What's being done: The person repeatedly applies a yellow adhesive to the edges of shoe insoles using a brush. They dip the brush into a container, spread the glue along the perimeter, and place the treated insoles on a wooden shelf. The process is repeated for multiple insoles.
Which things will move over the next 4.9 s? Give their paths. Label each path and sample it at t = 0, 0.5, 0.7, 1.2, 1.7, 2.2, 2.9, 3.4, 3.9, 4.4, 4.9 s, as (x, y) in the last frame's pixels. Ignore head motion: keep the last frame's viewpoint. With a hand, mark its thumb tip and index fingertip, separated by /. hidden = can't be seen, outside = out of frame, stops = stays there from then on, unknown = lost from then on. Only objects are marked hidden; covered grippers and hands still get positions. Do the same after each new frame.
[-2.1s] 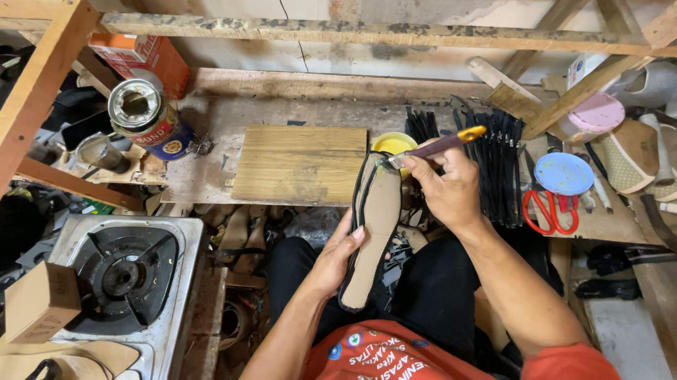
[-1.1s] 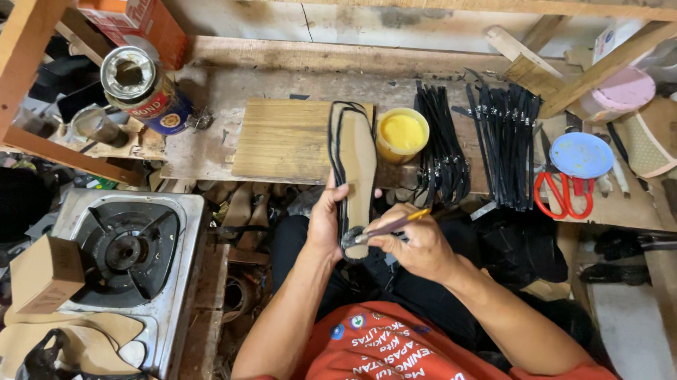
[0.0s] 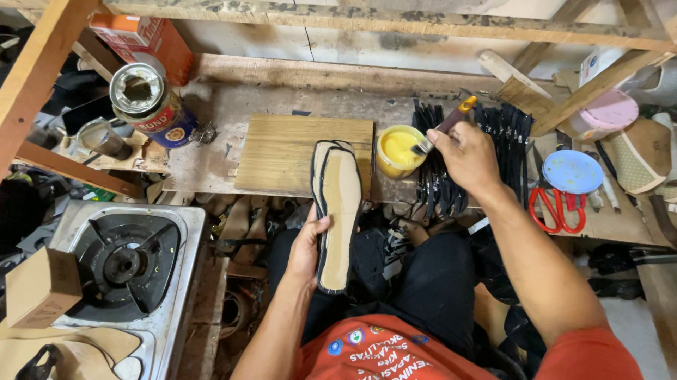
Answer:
purple and yellow handled brush: (445, 125) (430, 131) (420, 142) (423, 125) (366, 181) (402, 127) (405, 92) (363, 163) (347, 172) (330, 165) outside
tan insole with black edge: (338, 218) (359, 222) (354, 213) (354, 198) (324, 167) (318, 173) (337, 183) (321, 157) (287, 133) (269, 140) outside
tan insole with black edge: (319, 190) (345, 193) (339, 181) (336, 170) (300, 144) (297, 146) (320, 155) (300, 127) (248, 125) (234, 131) (227, 94)
tan insole with black edge: hidden hidden hidden hidden hidden hidden hidden hidden (230, 69) (210, 68) hidden
left hand: (328, 221)/(337, 195) (344, 228)/(356, 196) (342, 218)/(351, 186) (338, 204)/(349, 172) (311, 170)/(319, 141) (305, 180)/(311, 148) (322, 190)/(329, 156) (309, 158)/(315, 129) (276, 141)/(260, 116) (232, 137)/(238, 117) (224, 93)/(227, 91)
right hand: (432, 138)/(439, 142) (410, 148)/(412, 142) (400, 158)/(402, 153) (401, 139)/(403, 134) (349, 198)/(348, 196) (379, 140)/(378, 135) (382, 100)/(381, 97) (353, 165)/(351, 158) (336, 186)/(336, 155) (313, 189)/(324, 141) outside

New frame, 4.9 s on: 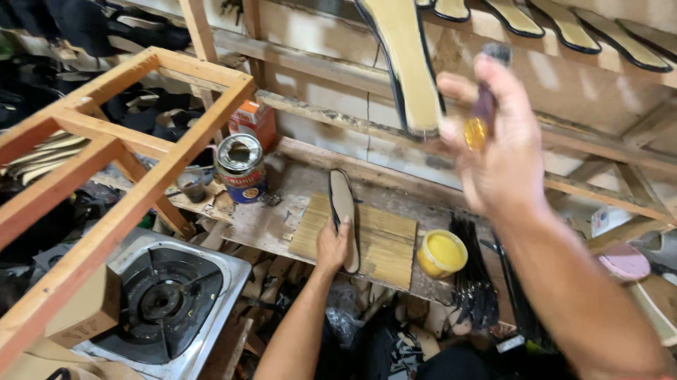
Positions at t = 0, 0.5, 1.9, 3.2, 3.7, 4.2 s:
purple and yellow handled brush: (486, 100) hidden (460, 302) (404, 234) (414, 217) (419, 203)
tan insole with black edge: (407, 53) outside hidden hidden hidden outside
tan insole with black edge: (345, 218) (329, 216) (338, 221) (353, 200) (365, 187) (376, 176)
tan insole with black edge: hidden hidden hidden (353, 163) (365, 150) (377, 138)
left hand: (347, 219)/(341, 214) (329, 216)/(327, 213) (342, 225)/(339, 223) (355, 203)/(351, 200) (368, 188)/(365, 188) (379, 175)/(375, 176)
right hand: (451, 124)/(482, 64) outside (451, 304)/(454, 286) (406, 238)/(402, 225) (415, 221)/(413, 208) (421, 207)/(418, 196)

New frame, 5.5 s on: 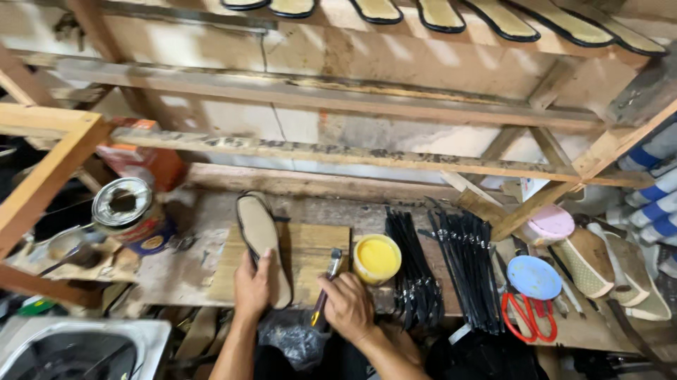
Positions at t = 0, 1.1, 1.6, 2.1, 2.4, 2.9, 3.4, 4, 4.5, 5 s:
purple and yellow handled brush: (326, 288) (401, 296) (420, 286) (440, 258) (401, 231) (387, 210) (406, 220) (390, 231) (370, 264) (361, 329)
tan insole with black edge: (266, 250) (278, 355) (292, 361) (279, 358) (278, 352) (295, 348) (315, 328) (342, 319) (340, 315) (322, 285)
tan insole with black edge: hidden (260, 324) (266, 304) (272, 284) (275, 273) (291, 269) (300, 294) (326, 290) (323, 285) (301, 263)
left hand: (266, 252)/(265, 250) (276, 358)/(281, 330) (286, 364)/(297, 341) (269, 354)/(282, 329) (272, 348)/(286, 327) (284, 342)/(301, 325) (310, 331)/(319, 299) (336, 325)/(333, 279) (320, 302)/(332, 272) (309, 287)/(312, 250)
right hand: (329, 291)/(319, 278) (384, 292)/(381, 273) (415, 285)/(404, 279) (425, 258)/(423, 251) (386, 241)/(392, 237) (379, 222)/(393, 221) (400, 226)/(398, 227) (365, 242)/(373, 230) (357, 288)/(358, 274) (348, 353)/(345, 343)

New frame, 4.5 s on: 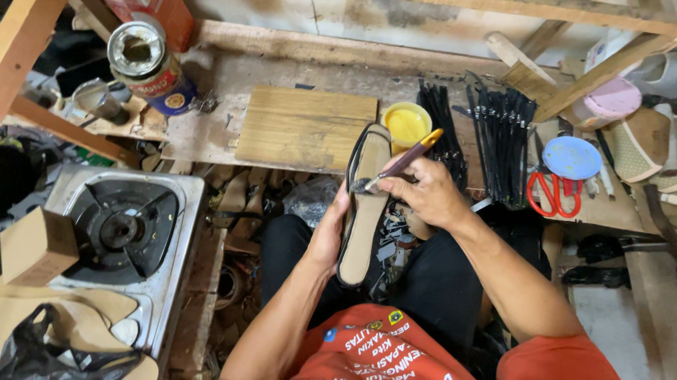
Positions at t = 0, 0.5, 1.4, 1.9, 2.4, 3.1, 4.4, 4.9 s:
purple and yellow handled brush: (400, 164) (384, 221) (453, 106) (429, 116) (394, 183) (407, 155) (365, 187) (367, 205)
tan insole with black edge: (365, 208) (350, 180) (340, 199) (359, 213) (343, 198) (323, 196) (311, 150) (317, 150)
tan insole with black edge: (351, 179) (331, 157) (324, 167) (346, 181) (325, 168) (301, 163) (285, 138) (293, 139)
left hand: (347, 194)/(361, 168) (337, 180)/(341, 146) (328, 195)/(334, 165) (346, 213)/(353, 179) (330, 198)/(334, 163) (307, 193)/(310, 164) (302, 163)/(300, 131) (310, 161)/(311, 131)
right hand: (384, 185)/(386, 172) (370, 239)/(368, 231) (438, 117)/(440, 119) (413, 131)/(415, 123) (381, 198)/(380, 193) (389, 176)/(388, 167) (356, 203)/(354, 196) (357, 219)/(354, 206)

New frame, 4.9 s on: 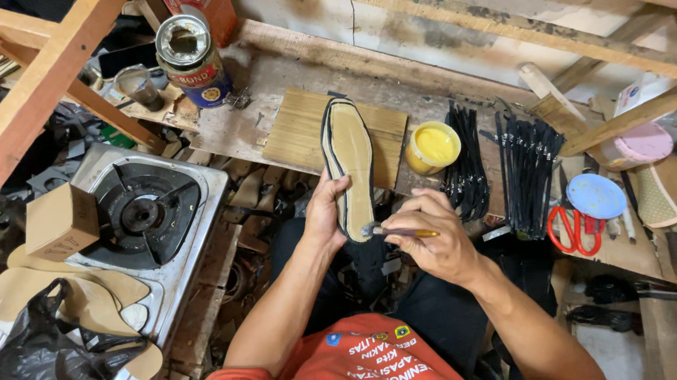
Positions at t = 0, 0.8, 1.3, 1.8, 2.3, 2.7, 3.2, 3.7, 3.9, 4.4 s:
purple and yellow handled brush: (399, 231) (471, 161) (422, 186) (455, 192) (386, 214) (384, 114) outside outside outside (432, 98)
tan insole with black edge: (352, 171) (386, 218) (377, 216) (340, 191) (335, 176) (280, 58) outside outside hidden hidden
tan insole with black edge: (331, 158) (367, 202) (362, 199) (317, 177) (314, 181) (299, 118) (302, 118) (299, 114) (299, 115) (296, 120)
left hand: (345, 181)/(347, 152) (372, 237)/(378, 197) (368, 234)/(376, 195) (334, 209)/(332, 170) (325, 186)/(325, 157) (301, 125)/(305, 121) (301, 120)/(297, 118) (298, 118)/(297, 112) (299, 118)/(297, 113) (294, 122)/(295, 122)
right hand: (387, 243)/(387, 231) (445, 156)/(454, 147) (401, 190)/(404, 177) (432, 194)/(437, 176) (369, 235)/(386, 193) (354, 140)/(378, 75) outside outside outside (415, 103)/(417, 96)

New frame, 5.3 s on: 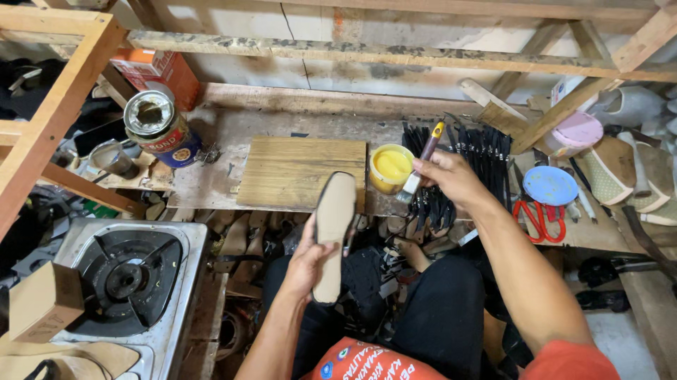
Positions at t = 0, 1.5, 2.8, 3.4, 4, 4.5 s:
purple and yellow handled brush: (422, 160) (369, 250) (428, 146) (388, 187) (371, 197) (371, 231)
tan insole with black edge: (331, 237) (339, 202) (325, 223) (339, 224) (342, 217) (335, 201)
left hand: (330, 247)/(326, 210) (318, 203)/(326, 171) (308, 225)/(313, 194) (323, 227)/(330, 194) (325, 217)/(335, 185) (315, 203)/(321, 173)
right hand: (419, 159)/(416, 165) (351, 262)/(354, 248) (416, 156)/(419, 159) (373, 202)/(371, 198) (363, 210)/(362, 204) (353, 242)/(356, 232)

